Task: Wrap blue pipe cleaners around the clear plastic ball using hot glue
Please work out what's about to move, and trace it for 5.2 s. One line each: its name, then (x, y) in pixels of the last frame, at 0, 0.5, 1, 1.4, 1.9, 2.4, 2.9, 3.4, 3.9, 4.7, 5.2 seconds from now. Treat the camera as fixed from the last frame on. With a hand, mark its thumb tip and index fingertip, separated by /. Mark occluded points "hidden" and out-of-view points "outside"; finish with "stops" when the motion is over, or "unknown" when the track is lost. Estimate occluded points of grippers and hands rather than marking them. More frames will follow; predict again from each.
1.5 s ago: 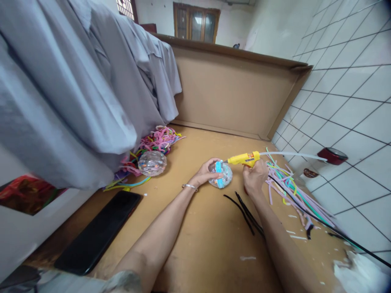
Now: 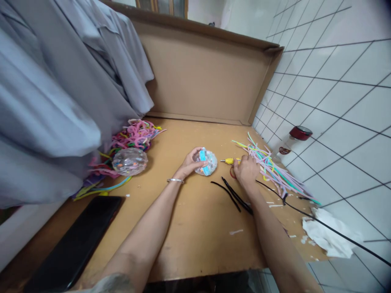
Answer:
right hand: (235, 160)/(241, 160) (203, 150)/(201, 144) (211, 156)/(207, 155) (212, 158)/(209, 158) (210, 161)/(208, 162) stops

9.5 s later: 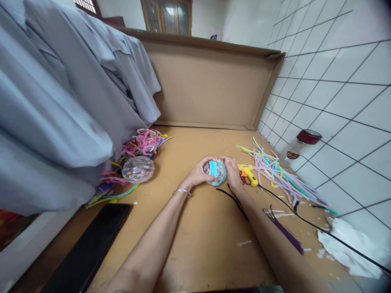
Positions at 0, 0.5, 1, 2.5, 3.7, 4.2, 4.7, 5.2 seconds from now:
right hand: (227, 159)/(220, 159) (224, 159)/(216, 162) (217, 166)/(217, 162) (217, 166)/(219, 161) (217, 166)/(219, 161) (222, 160)/(218, 159) (227, 156)/(218, 160) (225, 156)/(218, 161)

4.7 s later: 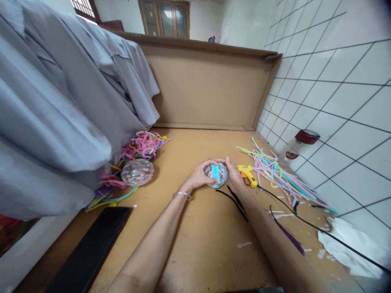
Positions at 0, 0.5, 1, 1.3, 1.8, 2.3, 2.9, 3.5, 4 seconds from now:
right hand: (226, 157)/(217, 161) (224, 158)/(217, 162) (224, 162)/(225, 164) (230, 157)/(232, 169) (223, 160)/(215, 162) stops

